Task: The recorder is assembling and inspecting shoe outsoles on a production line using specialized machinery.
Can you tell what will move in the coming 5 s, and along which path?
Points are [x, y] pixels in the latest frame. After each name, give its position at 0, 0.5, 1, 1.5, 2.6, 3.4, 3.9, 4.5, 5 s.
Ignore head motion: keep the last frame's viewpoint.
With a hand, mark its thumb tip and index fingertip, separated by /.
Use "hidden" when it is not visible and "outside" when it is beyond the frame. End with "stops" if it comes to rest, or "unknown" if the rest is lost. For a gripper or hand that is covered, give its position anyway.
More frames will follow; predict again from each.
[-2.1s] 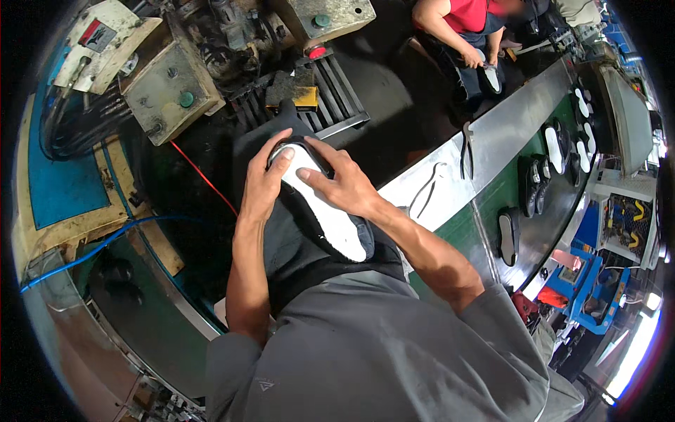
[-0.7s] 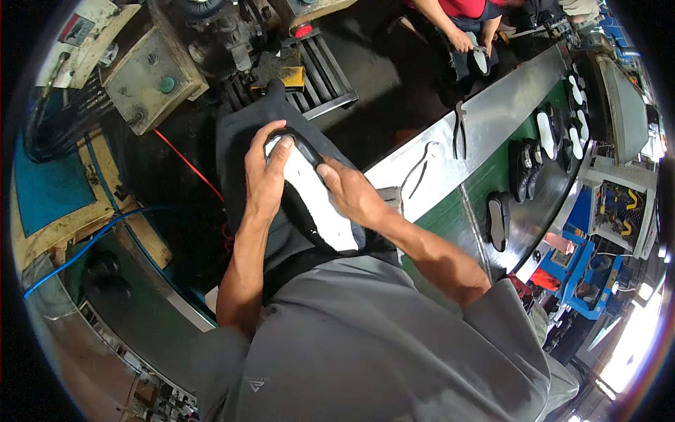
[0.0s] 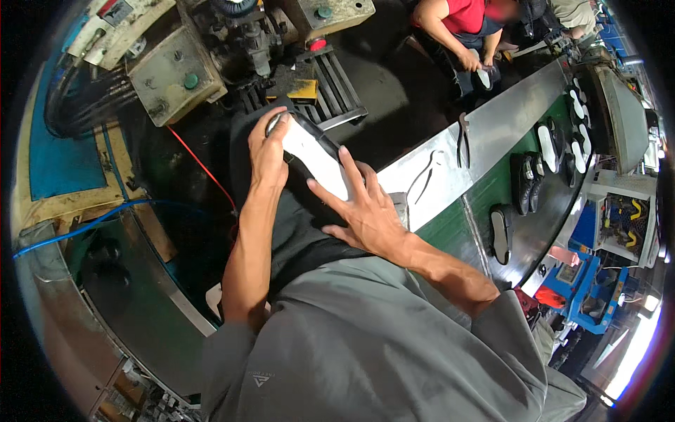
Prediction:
black shoe with white insole: [313, 158] [316, 158] [352, 72] outside outside outside outside stops
black shoe with white insole: [238, 6] [238, 6] outside [180, 56] [199, 133] [203, 91] [174, 273] hidden hidden
black shoe with white insole: [501, 233] [501, 233] [501, 233] [501, 233] [501, 233] [501, 233] [501, 233] [501, 233] [484, 237]
left hand: [286, 116]/[286, 109] [274, 130]/[275, 121] outside [157, 100]/[163, 64] [181, 181]/[201, 142] [195, 148]/[203, 119] [183, 276]/[174, 283] [245, 153]/[248, 142] [264, 151]/[264, 143]
right hand: [332, 227]/[313, 185] [343, 222]/[323, 197] [357, 156]/[356, 118] [238, 4]/outside [208, 8]/outside outside [384, 147]/[380, 141] [455, 207]/[461, 199] [473, 255]/[494, 241]

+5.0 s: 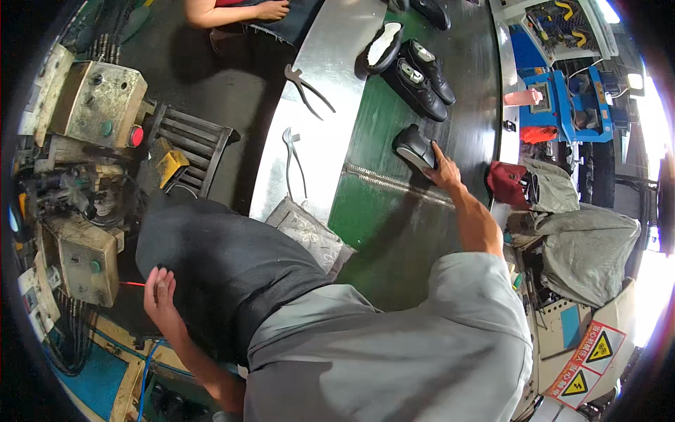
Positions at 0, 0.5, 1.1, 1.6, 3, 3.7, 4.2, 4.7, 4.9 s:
black shoe with white insole: [419, 152] [328, 161] [146, 355] [145, 349] [173, 297] [165, 290] [169, 279] [97, 234] [36, 234]
left hand: [158, 277]/[157, 266] [267, 198]/[252, 166] [151, 299]/[140, 273] [154, 286]/[142, 268] [174, 254]/[165, 242] [201, 280]/[198, 264] [154, 250]/[153, 243] [48, 232]/[54, 214] [33, 217]/[36, 199]
right hand: [424, 173]/[436, 144] [340, 163]/[352, 146] [200, 300]/[174, 256] [172, 295]/[141, 265] [175, 254]/[163, 226] [245, 286]/[204, 276] [245, 285]/[214, 281] [190, 260]/[157, 239] [112, 245]/[79, 226]

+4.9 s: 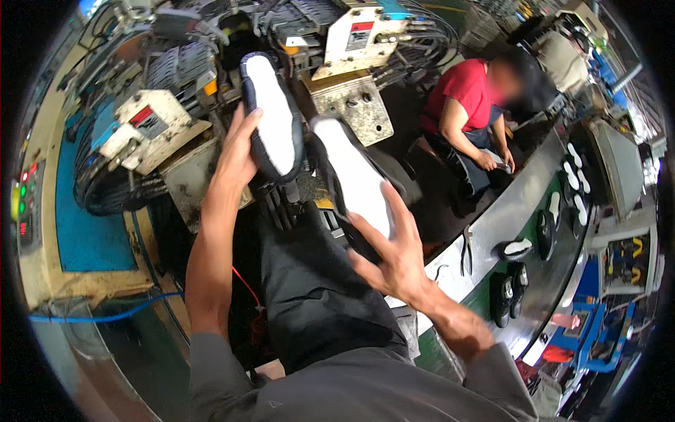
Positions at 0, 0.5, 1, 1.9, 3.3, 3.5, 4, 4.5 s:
black shoe with white insole: [272, 116] [212, 272] [249, 293] [290, 254] [180, 358] [125, 319] [126, 323] [126, 328]
black shoe with white insole: [356, 185] [273, 95] [269, 102] [252, 51] [241, 59] stops
left hand: [253, 109]/[255, 98] [202, 310]/[218, 262] [236, 315]/[240, 282] [274, 265]/[276, 243] [188, 353]/[168, 358] [149, 325]/[137, 319] [301, 279]/[302, 264] [317, 273]/[316, 259]
right hand: [355, 254]/[351, 216] [272, 154]/[270, 115] [268, 160]/[261, 118] [237, 89]/[237, 56] [339, 267]/[336, 263] [338, 268]/[332, 263] [481, 316]/[485, 313] [472, 315]/[485, 317]

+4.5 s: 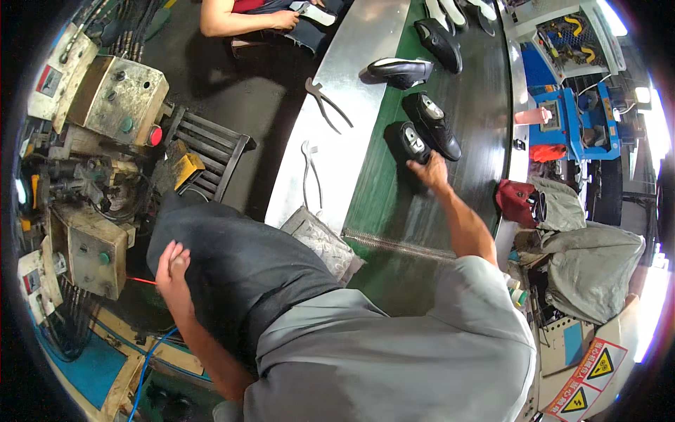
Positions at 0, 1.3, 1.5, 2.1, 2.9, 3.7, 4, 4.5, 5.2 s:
black shoe with white insole: [409, 146] [160, 337] [188, 310] [197, 296] [207, 287] [208, 280] [179, 291] [168, 306] [44, 279]
left hand: [176, 256]/[173, 242] [196, 310]/[176, 284] [162, 296]/[152, 273] [164, 291]/[154, 274] [169, 272]/[162, 253] [188, 258]/[183, 248] [226, 284]/[217, 270] [229, 291]/[212, 267] [46, 212]/[58, 190]
right hand: [408, 164]/[427, 157] [221, 275]/[217, 261] [205, 295]/[187, 263] [183, 301]/[159, 266] [187, 281]/[162, 247] [190, 255]/[180, 223] [239, 269]/[237, 239] [261, 291]/[216, 277] [210, 250]/[176, 216]

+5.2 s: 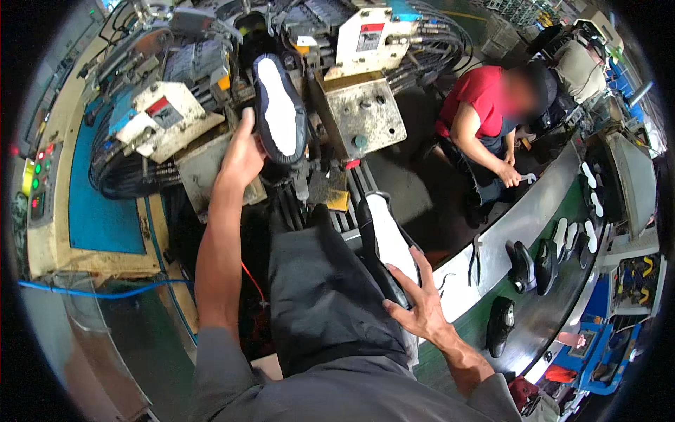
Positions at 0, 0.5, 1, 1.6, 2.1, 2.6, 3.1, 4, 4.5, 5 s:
black shoe with white insole: [280, 108] [205, 181] [242, 281] [277, 255] [287, 241] [292, 259] [294, 314] [358, 327] [373, 324] [359, 315]
black shoe with white insole: [388, 248] [282, 98] [262, 102] [259, 62] [255, 46] hidden hidden hidden [274, 79] hidden
silver lasting pliers: [443, 284] [443, 284] [443, 284] [443, 284] [443, 284] [443, 284] [443, 284] [443, 284] [436, 293] [385, 317]
left hand: [249, 110]/[266, 109] [189, 238]/[233, 201] [229, 299]/[250, 279] [269, 279]/[271, 256] [277, 265]/[280, 239] [293, 276]/[273, 240] [281, 305]/[272, 267] [307, 339]/[303, 312] [361, 320]/[363, 292] [349, 308]/[341, 274]
right hand: [387, 304]/[389, 267] [295, 169]/[282, 126] [276, 156]/[265, 115] [258, 109]/[250, 73] [245, 91]/[240, 59] [314, 242]/[305, 232] [324, 298]/[304, 277] [371, 303]/[366, 281] [426, 297]/[438, 295] [384, 332]/[381, 337]

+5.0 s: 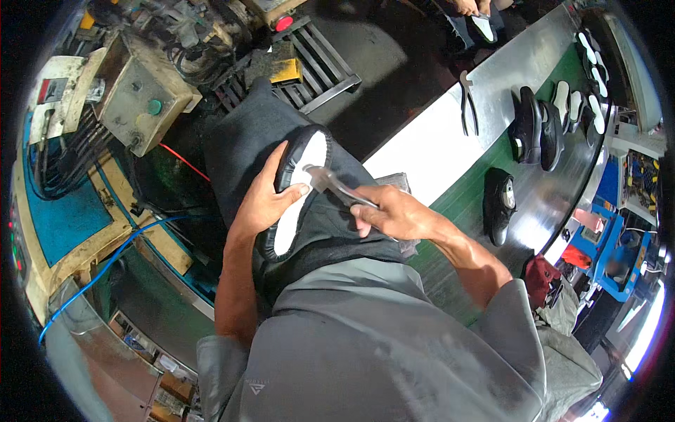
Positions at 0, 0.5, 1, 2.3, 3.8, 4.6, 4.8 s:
black shoe with white insole: [297, 192] [300, 189] [303, 190] [292, 199] hidden [159, 322] [159, 322]
black shoe with white insole: hidden hidden hidden hidden outside [241, 192] [286, 207]
silver lasting pliers: [340, 188] [326, 180] [332, 179] [301, 181] [327, 138] [331, 95] [313, 114]
left hand: [304, 185]/[284, 143] [304, 187]/[286, 143] [307, 188]/[291, 146] [298, 207]/[291, 175] outside [212, 222]/[181, 182] [280, 228]/[264, 184]
right hand: [355, 209]/[355, 217] [332, 198]/[345, 202] [341, 201]/[351, 206] [322, 188]/[339, 190] [327, 156]/[329, 176] [321, 129]/[323, 117] [314, 137]/[322, 138]

